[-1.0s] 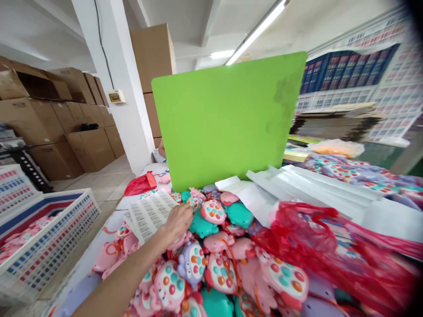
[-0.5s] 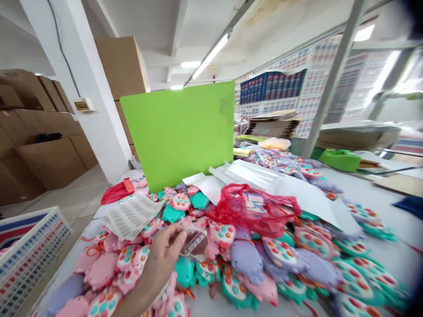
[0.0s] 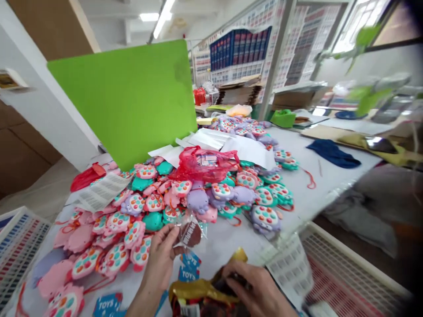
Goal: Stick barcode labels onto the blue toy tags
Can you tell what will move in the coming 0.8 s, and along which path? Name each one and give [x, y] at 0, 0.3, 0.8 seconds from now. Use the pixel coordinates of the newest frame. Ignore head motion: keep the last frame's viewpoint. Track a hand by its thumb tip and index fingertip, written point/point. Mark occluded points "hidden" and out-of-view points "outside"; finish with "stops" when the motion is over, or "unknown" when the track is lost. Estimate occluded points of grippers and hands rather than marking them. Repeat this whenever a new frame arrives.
clear-wrapped brown snack with white lettering: [190, 234] [204, 243] [225, 248]
small clear-wrapped brown snack: hidden [249, 253] [246, 264]
black and gold snack bag: [205, 298] [239, 282] [239, 282]
left hand: [183, 229]/[183, 229] [197, 236]/[196, 238] [231, 256]/[232, 263]
right hand: [230, 278]/[225, 286] [257, 245]/[253, 245] [247, 254]/[246, 262]

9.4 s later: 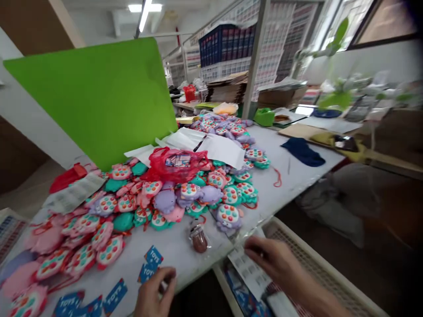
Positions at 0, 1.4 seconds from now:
right hand: [247, 247]/[247, 252] [213, 236]/[212, 236]

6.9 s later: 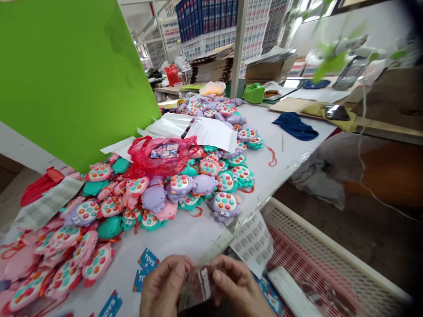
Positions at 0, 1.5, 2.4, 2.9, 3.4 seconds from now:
clear-wrapped brown snack with white lettering: [199, 285] [204, 293] [198, 291] [202, 311] [192, 306]
left hand: [186, 262]/[191, 272] [195, 287]/[207, 299] [191, 286]/[192, 309] [197, 314]/[197, 292] [186, 314]/[191, 295]
right hand: [212, 273]/[204, 278] [203, 299]/[196, 289] [207, 282]/[208, 302] [206, 299]/outside [212, 306]/[202, 305]

